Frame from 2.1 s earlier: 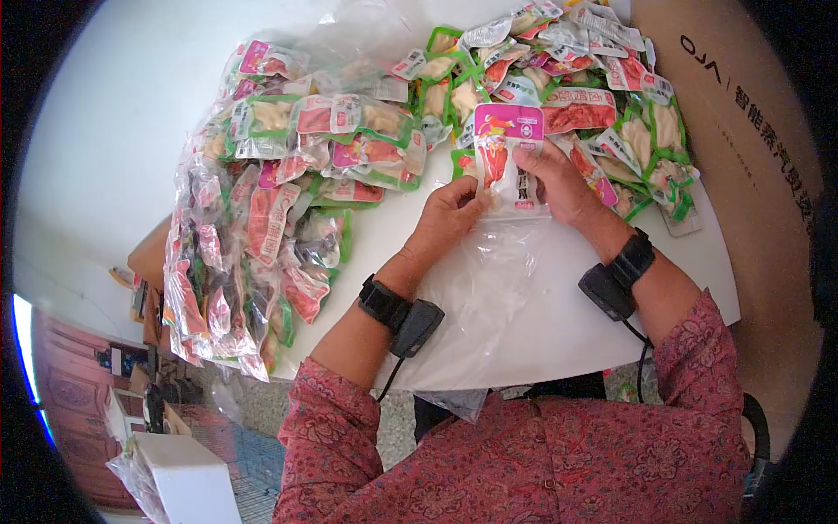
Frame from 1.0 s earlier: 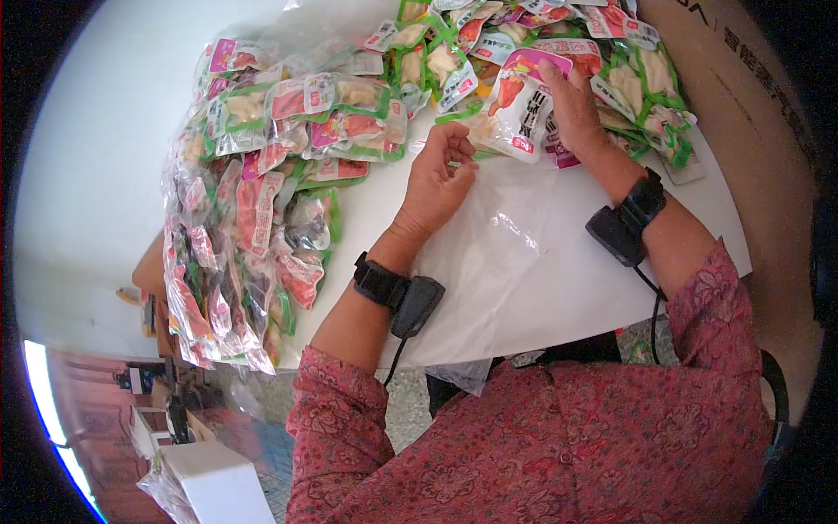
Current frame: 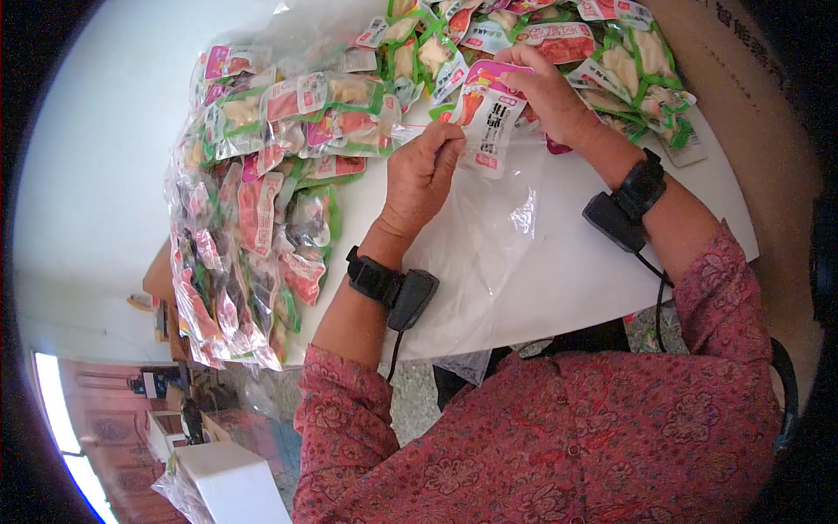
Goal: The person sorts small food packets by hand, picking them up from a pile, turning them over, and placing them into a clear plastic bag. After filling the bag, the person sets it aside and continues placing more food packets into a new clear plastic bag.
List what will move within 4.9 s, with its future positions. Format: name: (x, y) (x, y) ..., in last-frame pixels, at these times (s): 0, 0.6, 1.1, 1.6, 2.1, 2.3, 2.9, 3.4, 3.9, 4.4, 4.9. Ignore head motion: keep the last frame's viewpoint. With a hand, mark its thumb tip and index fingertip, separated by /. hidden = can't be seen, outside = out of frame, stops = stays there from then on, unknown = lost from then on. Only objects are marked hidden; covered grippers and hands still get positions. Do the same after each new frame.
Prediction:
pink and white snack packet: (487, 118) (466, 239) (475, 238) (471, 241) (476, 246) stops
clear plastic zip bag: (471, 246) (456, 262) (464, 264) (465, 262) (465, 273) stops
green-edged chicken wing packet: (464, 119) (464, 119) (464, 119) (461, 88) (429, 98) (462, 99) (463, 109) (456, 115) (448, 118) (454, 121) (460, 118)
left hand: (459, 147)/(456, 141) (446, 138)/(442, 134) (462, 150)/(461, 161) (449, 134)/(450, 135) (416, 119)/(418, 113) (465, 147)/(466, 134) (474, 153)/(481, 154) (474, 150)/(486, 148) (478, 151)/(488, 144) (463, 138)/(475, 136) (465, 140)/(472, 135)
right hand: (504, 79)/(497, 70) (480, 159)/(480, 172) (487, 142)/(466, 94) (489, 78)/(488, 72) (504, 67)/(484, 80) (494, 87)/(484, 92) (488, 91)/(482, 101) (486, 102)/(479, 109) (484, 100)/(477, 113) (485, 110)/(482, 118) (481, 107)/(477, 120)

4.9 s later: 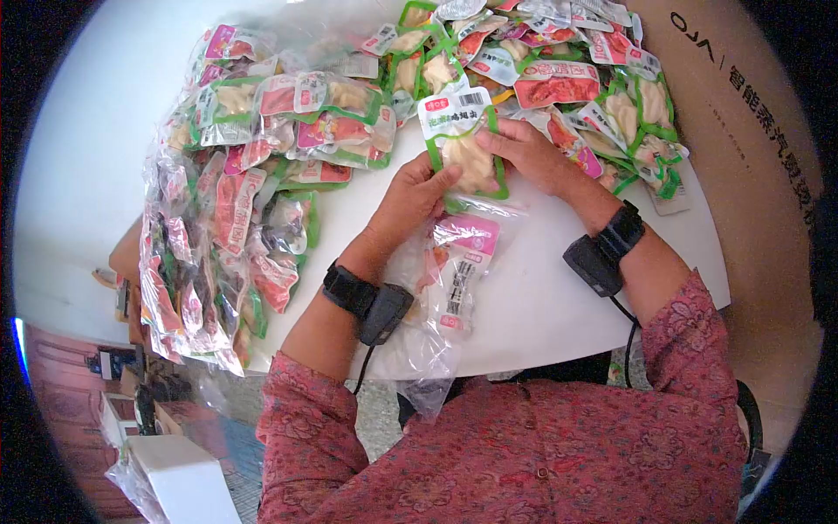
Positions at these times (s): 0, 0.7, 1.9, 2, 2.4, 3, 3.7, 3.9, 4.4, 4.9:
green-edged chicken wing packet: (465, 147) (470, 151) (472, 154) (471, 154) (470, 154) (471, 155) (479, 163) stops

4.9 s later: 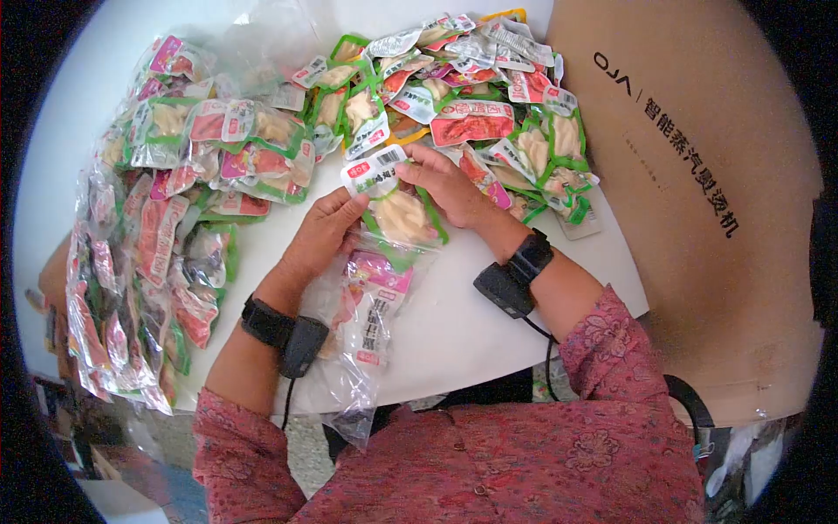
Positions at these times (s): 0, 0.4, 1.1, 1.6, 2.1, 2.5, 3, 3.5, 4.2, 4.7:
green-edged chicken wing packet: (393, 202) (379, 190) (396, 202) (397, 204) (399, 205) (397, 205) (399, 206) (399, 204) (399, 211) (398, 203)
right hand: (397, 171)/(386, 172) (346, 301)/(338, 274) (451, 174)/(448, 134) (463, 181)/(465, 135) (434, 186)/(434, 133) (416, 193)/(411, 133) (413, 168)/(407, 106) (415, 174)/(407, 108) (436, 262)/(418, 184) (659, 174)/(629, 107)

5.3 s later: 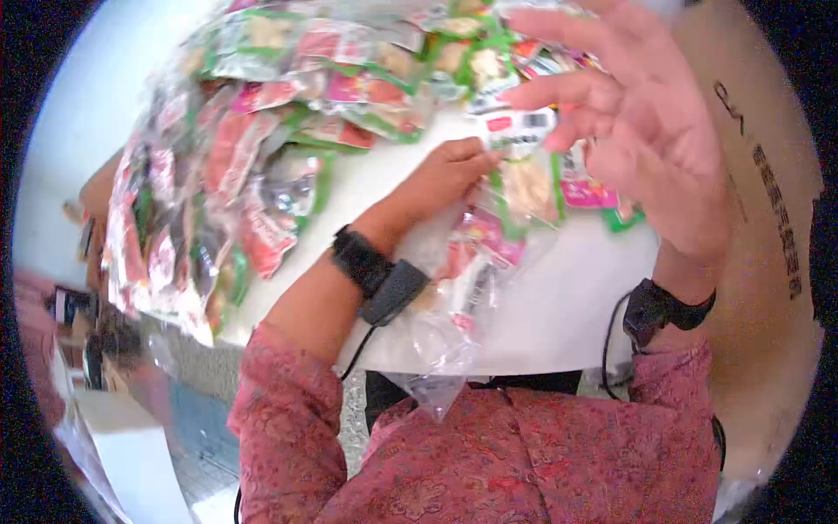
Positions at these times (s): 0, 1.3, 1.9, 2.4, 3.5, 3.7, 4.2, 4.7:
green-edged chicken wing packet: (524, 168) (510, 189) (526, 175) (523, 166) (519, 170) (544, 165) stops
left hand: (499, 160)/(505, 169) (495, 171)/(491, 196) (507, 214)/(507, 215) (503, 192)/(516, 186) (501, 203)/(515, 161) (513, 202)/(516, 163) (502, 179)/(501, 186) (496, 174)/(496, 189)
right hand: (597, 130)/(555, 13) (545, 160)/(529, 165) (562, 154)/(547, 155) (554, 157)/(545, 148) (557, 152)/(529, 144) (559, 151)/(540, 143) (568, 149)/(548, 141) (581, 145)/(566, 133)

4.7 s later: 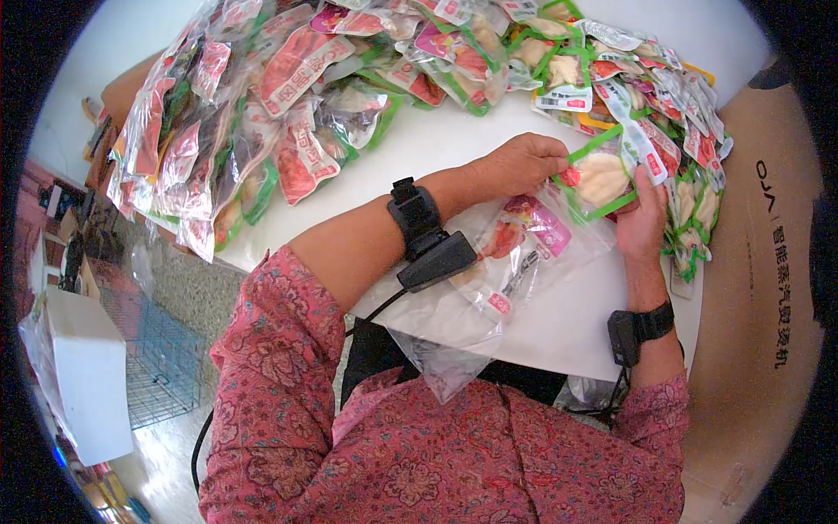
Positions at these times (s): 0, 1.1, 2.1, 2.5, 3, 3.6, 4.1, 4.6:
clear plastic zip bag: (491, 278) (500, 275) (501, 266) (506, 262) (498, 286) stops
green-edged chicken wing packet: (610, 170) (624, 183) (520, 263) (526, 261) (519, 281) stops
pink and white snack packet: hidden hidden (625, 185) (602, 183) (593, 190) (600, 146) (617, 187) (611, 185)
left hand: (570, 165)/(565, 180) (588, 178)/(581, 178) (567, 187)/(562, 186) (566, 157)/(567, 159) (563, 163)/(564, 139) (567, 143)/(564, 143) (589, 206)/(583, 204) (576, 208)/(572, 206)
right hand: (644, 168)/(631, 154) (641, 172)/(642, 146) (633, 185)/(652, 161) (606, 202)/(625, 151) (602, 214)/(611, 153) (644, 170)/(628, 157) stops

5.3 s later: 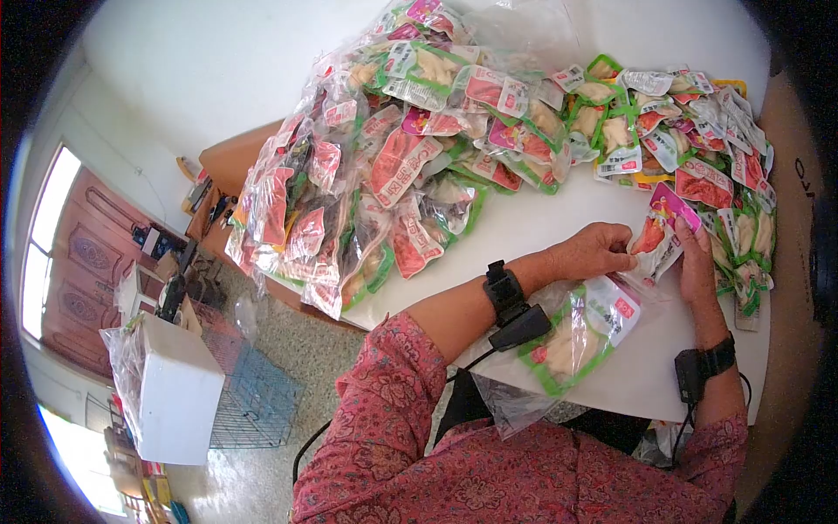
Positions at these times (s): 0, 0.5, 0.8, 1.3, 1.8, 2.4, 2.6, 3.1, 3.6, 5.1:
pink and white snack packet: (661, 236) (661, 234) (666, 233) (665, 235) (664, 234) (655, 213) (655, 214) (656, 215) (659, 218) (667, 206)
left hand: (633, 264)/(628, 263) (635, 256)/(627, 256) (636, 257)/(632, 258) (641, 254)/(640, 255) (636, 255)/(635, 255) (631, 236)/(633, 240) stops
right hand: (684, 218)/(673, 212) (695, 217)/(680, 210) (703, 212)/(683, 224) (699, 215)/(678, 215) (694, 215)/(676, 218) (669, 237)/(666, 207) (669, 237)/(666, 207) (670, 237)/(665, 208) (673, 232)/(665, 217) (695, 215)/(674, 208)

